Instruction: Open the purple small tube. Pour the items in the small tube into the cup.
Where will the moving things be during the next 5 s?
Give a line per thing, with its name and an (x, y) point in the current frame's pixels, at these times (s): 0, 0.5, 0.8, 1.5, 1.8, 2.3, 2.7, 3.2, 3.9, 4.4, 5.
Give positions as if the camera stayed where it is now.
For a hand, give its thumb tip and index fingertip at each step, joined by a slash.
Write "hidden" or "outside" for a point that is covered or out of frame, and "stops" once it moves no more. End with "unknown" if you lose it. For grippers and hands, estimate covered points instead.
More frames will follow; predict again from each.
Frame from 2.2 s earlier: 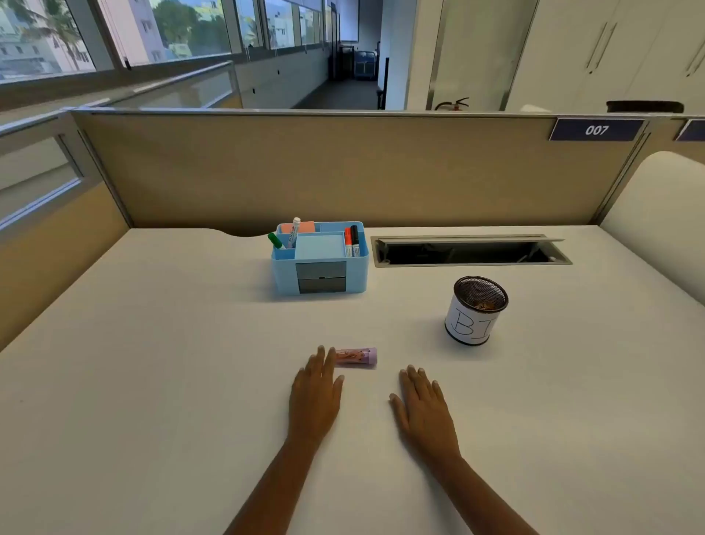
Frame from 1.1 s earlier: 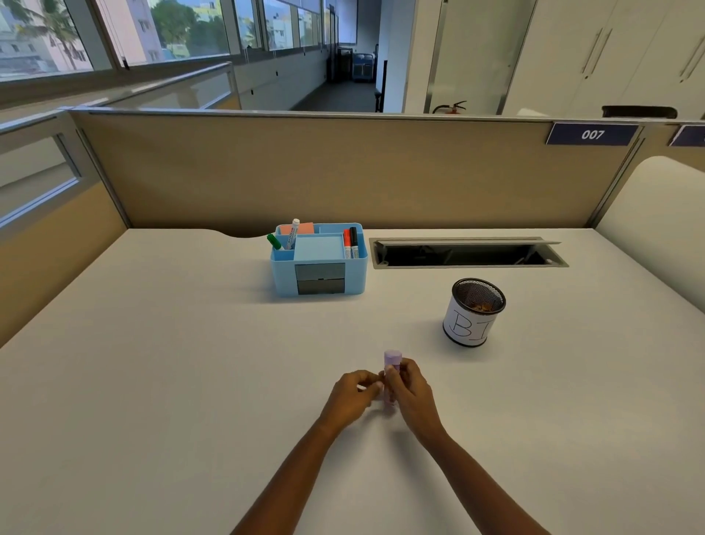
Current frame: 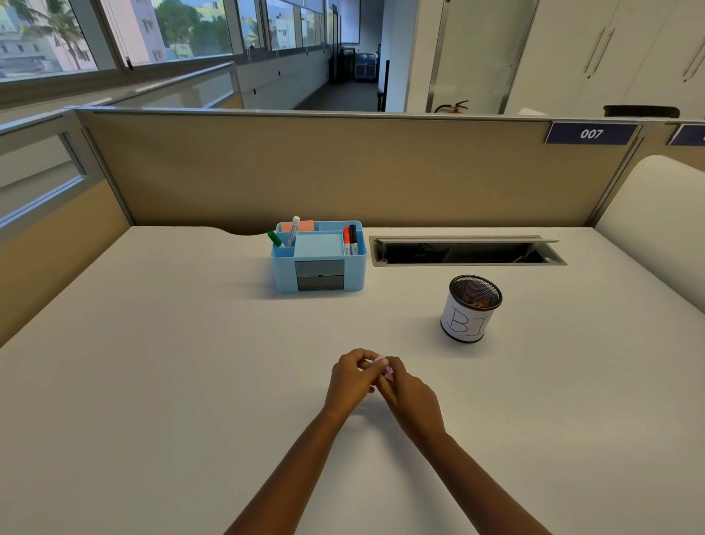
small translucent purple tube: (387, 372) (421, 356) (463, 329) (503, 285) (498, 285) (489, 292) (489, 286) (490, 285) (488, 287) (474, 286) (481, 290)
purple tube cap: (380, 360) (371, 362) (366, 364) (355, 368) stops
left hand: (380, 356)/(376, 354) (352, 364)/(360, 354) (377, 364)/(368, 339) (470, 318)/(434, 288) (483, 323)/(449, 292) (484, 320)/(444, 289) (484, 318)/(441, 289) (481, 320)/(439, 290) (480, 319)/(437, 292) (479, 294)/(465, 272) (482, 309)/(445, 277)
right hand: (376, 369)/(380, 360) (414, 364)/(411, 351) (457, 337)/(456, 334) (496, 288)/(509, 278) (491, 286)/(501, 278) (487, 292)/(486, 282) (483, 286)/(488, 276) (482, 289)/(488, 268) (479, 285)/(494, 272) (471, 284)/(483, 274) (476, 283)/(490, 265)

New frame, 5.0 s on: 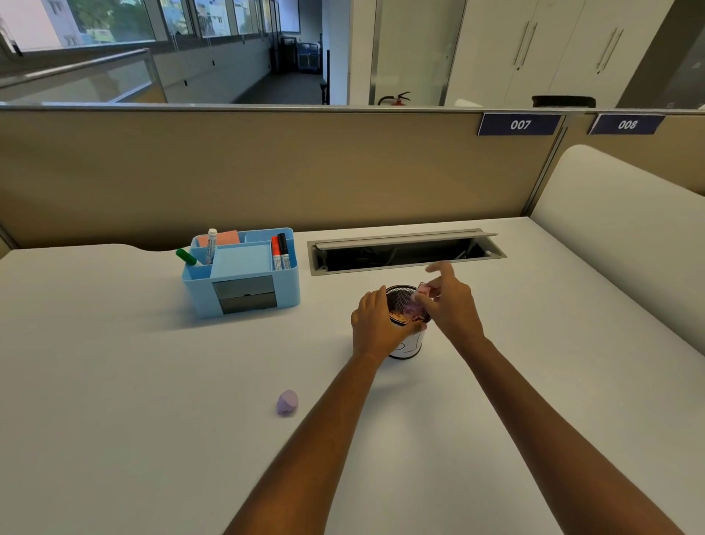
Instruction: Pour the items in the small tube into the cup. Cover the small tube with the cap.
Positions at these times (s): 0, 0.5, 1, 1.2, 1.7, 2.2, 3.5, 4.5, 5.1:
small translucent purple tube: (419, 300) (424, 302) (424, 295) (421, 283) (359, 292) (269, 334) (295, 371) (303, 364) (309, 368)
purple tube cap: (286, 403) (286, 403) (286, 403) (286, 403) (286, 403) (286, 403) (325, 359) (312, 352) (318, 359)
left hand: (422, 319)/(383, 286) (422, 317)/(384, 287) (423, 318)/(386, 287) (419, 307)/(380, 282) (361, 296)/(360, 293) (272, 339)/(262, 333) (287, 380)/(279, 361) (298, 371)/(295, 361) (297, 373)/(300, 364)
right hand: (413, 293)/(427, 272) (419, 293)/(436, 280) (421, 285)/(441, 273) (429, 280)/(438, 275) (375, 318)/(378, 306) (275, 410)/(277, 380) (320, 366)/(322, 347) (313, 366)/(314, 344) (321, 356)/(312, 345)

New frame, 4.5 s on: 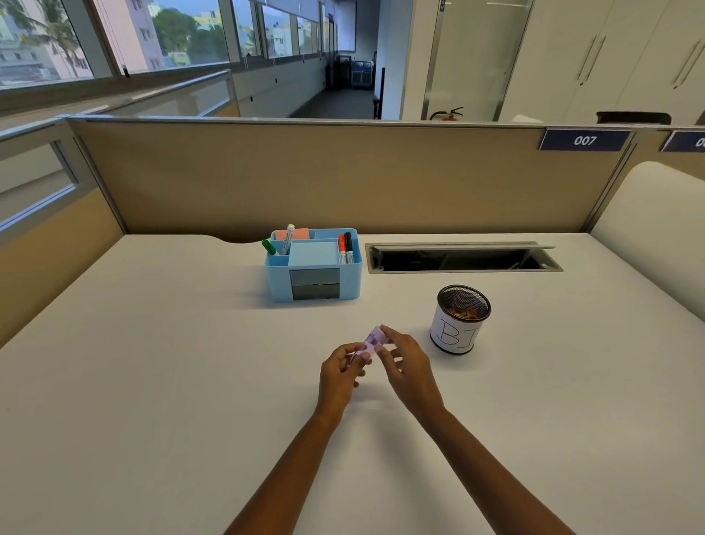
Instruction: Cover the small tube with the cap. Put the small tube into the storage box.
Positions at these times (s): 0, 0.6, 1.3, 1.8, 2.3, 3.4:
small translucent purple tube: (367, 346) (372, 350) (371, 354) (376, 358) (362, 342) (323, 255)
purple tube cap: (378, 334) (382, 341) (377, 334) (379, 337) (355, 325) (309, 254)
left hand: (363, 351)/(359, 344) (362, 353)/(364, 346) (368, 352)/(375, 351) (373, 353)/(382, 354) (356, 343)/(368, 339) (316, 331)/(314, 361)
right hand: (379, 346)/(380, 328) (386, 339)/(377, 329) (360, 387)/(376, 326) (362, 385)/(375, 328) (362, 357)/(368, 323) (331, 263)/(328, 247)

